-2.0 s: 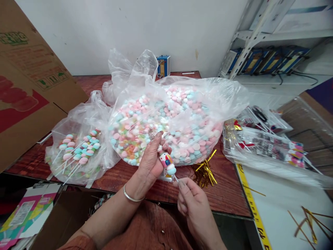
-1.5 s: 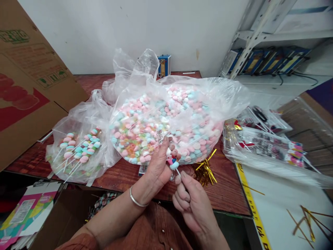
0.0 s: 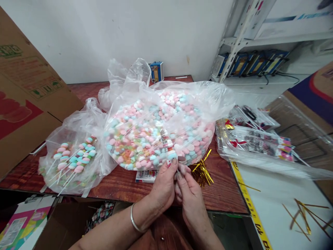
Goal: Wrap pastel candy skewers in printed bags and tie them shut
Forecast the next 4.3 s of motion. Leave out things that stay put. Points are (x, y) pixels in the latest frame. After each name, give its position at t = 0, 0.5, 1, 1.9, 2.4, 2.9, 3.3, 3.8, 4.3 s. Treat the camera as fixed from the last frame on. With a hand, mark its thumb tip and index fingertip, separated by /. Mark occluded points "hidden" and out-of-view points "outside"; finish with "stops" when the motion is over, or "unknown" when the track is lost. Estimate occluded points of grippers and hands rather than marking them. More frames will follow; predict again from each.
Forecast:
pastel candy skewer: (169, 148) (174, 156) (175, 172) (146, 167) (172, 172) (185, 167) (187, 170) (187, 160) (187, 161)
printed clear candy bag: (168, 147) (173, 155) (174, 171) (146, 167) (172, 172) (185, 167) (187, 170) (187, 160) (187, 161)
gold twist tie: hidden hidden hidden hidden (180, 181) (172, 179) (174, 178) (171, 172) (174, 174)
left hand: (181, 159)/(184, 168) (182, 172)/(187, 175) (185, 198)/(186, 198) (142, 181)/(143, 181) (152, 175)/(159, 175) (168, 177)/(176, 166) (170, 179)/(177, 171) (174, 170)/(174, 169) (175, 173)/(179, 170)
right hand: (177, 173)/(172, 177) (182, 174)/(179, 181) (182, 192)/(178, 205) (183, 179)/(180, 181) (180, 184)/(178, 190) (173, 177)/(171, 183) (175, 175)/(173, 180) (176, 175)/(174, 177) (180, 174)/(177, 172)

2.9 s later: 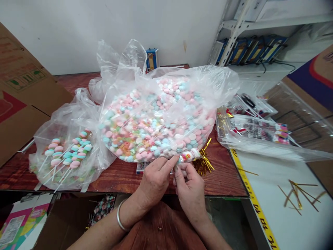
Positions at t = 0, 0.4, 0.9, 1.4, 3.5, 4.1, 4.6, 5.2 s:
pastel candy skewer: (188, 156) (190, 159) (189, 150) (189, 150) hidden hidden hidden hidden
printed clear candy bag: (188, 156) (190, 159) (189, 150) (189, 150) hidden hidden hidden hidden
gold twist tie: (175, 169) (177, 168) (173, 162) (177, 163) hidden hidden hidden hidden
printed clear candy bag: (143, 167) (143, 167) (143, 167) (143, 167) (143, 167) (150, 165) (142, 168) (128, 169)
left hand: (170, 166)/(178, 156) (172, 168)/(179, 161) (176, 160)/(176, 158) (178, 162)/(181, 160) unknown
right hand: (176, 167)/(174, 172) (178, 164)/(176, 170) (179, 164)/(177, 167) (183, 164)/(179, 162) (167, 166)/(166, 169) (168, 171)/(171, 159) (158, 170)/(163, 184) (147, 176)/(143, 171)

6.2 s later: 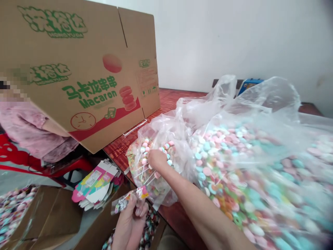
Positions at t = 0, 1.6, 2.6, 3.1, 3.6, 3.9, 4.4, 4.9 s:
printed clear candy bag: (130, 199) (239, 214) (224, 206) (236, 208) (249, 207) (253, 212) (268, 211) (274, 224)
pastel candy skewer: (162, 149) hidden hidden outside outside outside outside outside
left hand: (135, 193)/(134, 204) (261, 225)/(247, 217) (252, 218)/(233, 218) (267, 219)/(253, 212) (297, 224)/(272, 211) (300, 224)/(283, 221) outside (320, 235)/(313, 228)

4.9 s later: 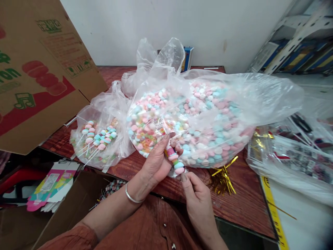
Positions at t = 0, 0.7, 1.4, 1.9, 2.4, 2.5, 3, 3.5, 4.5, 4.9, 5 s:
printed clear candy bag: (167, 142) (171, 148) (177, 154) (188, 143) (185, 147) (188, 148) (186, 150) (183, 157) (205, 175) (214, 172) (215, 170)
pastel candy skewer: (173, 157) (174, 154) (176, 152) (188, 143) (185, 147) (188, 148) (186, 150) (183, 157) (205, 175) (214, 172) (215, 170)
gold twist tie: hidden hidden hidden hidden hidden hidden hidden hidden (205, 175) (198, 175) (197, 174)
left hand: (169, 133)/(174, 133) (172, 131)/(172, 128) (186, 143)/(186, 144) (195, 157)/(201, 160) (200, 167)/(201, 174) (199, 168)/(201, 175) (196, 171)/(194, 168) (186, 174)/(185, 173) (186, 173)/(191, 174) (193, 177)/(201, 170) (193, 173)/(201, 169)
right hand: (182, 176)/(178, 185) (187, 173)/(185, 169) (185, 173)/(182, 183) (194, 172)/(187, 176) (198, 169)/(192, 171) (199, 169)/(195, 177) (194, 174)/(188, 176) (192, 184)/(188, 187) (207, 177)/(205, 176) (202, 176)/(199, 175) (202, 176)/(199, 173)

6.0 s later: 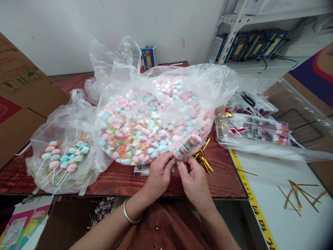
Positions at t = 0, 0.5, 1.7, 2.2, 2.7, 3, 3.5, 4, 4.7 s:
printed clear candy bag: (187, 147) (190, 208) (65, 218) hidden hidden hidden hidden hidden hidden
pastel candy skewer: (187, 147) (189, 206) (67, 216) hidden hidden hidden hidden hidden hidden
gold twist tie: (174, 160) (180, 165) hidden hidden hidden hidden hidden hidden hidden
printed clear candy bag: (142, 169) (142, 169) (142, 169) (142, 169) (142, 169) (141, 174) (135, 176) (130, 173) (97, 178)
left hand: (174, 161)/(179, 155) (179, 173)/(187, 180) (67, 221)/(79, 203) (116, 198)/(114, 209) (164, 202)/(169, 203) (162, 190)/(167, 187) (152, 167)/(152, 162) (144, 161)/(143, 163) (124, 163)/(127, 165)
right hand: (178, 160)/(175, 160) (184, 168)/(187, 175) (171, 171)/(169, 172) (166, 167)/(164, 164) (164, 167)/(162, 165) (164, 168)/(164, 174) (160, 172)/(160, 172) (156, 169)/(160, 184) (142, 177)/(135, 173)

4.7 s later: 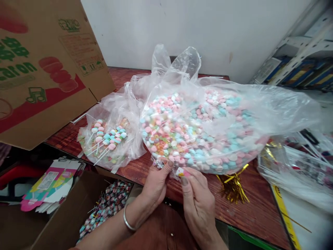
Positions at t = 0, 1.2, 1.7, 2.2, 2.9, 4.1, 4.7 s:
printed clear candy bag: (171, 169) (90, 168) (147, 146) (170, 153) (172, 149) (182, 153) (187, 156)
pastel candy skewer: (97, 126) (97, 125) (138, 145) (201, 176) (184, 170) (187, 165) (187, 160)
left hand: (173, 161)/(169, 163) (85, 155)/(84, 164) (144, 140)/(143, 142) (173, 148)/(168, 146) (182, 140)/(180, 142) (195, 145)/(193, 144) (196, 147)/(199, 147)
right hand: (186, 181)/(179, 174) (99, 129)/(94, 134) unknown

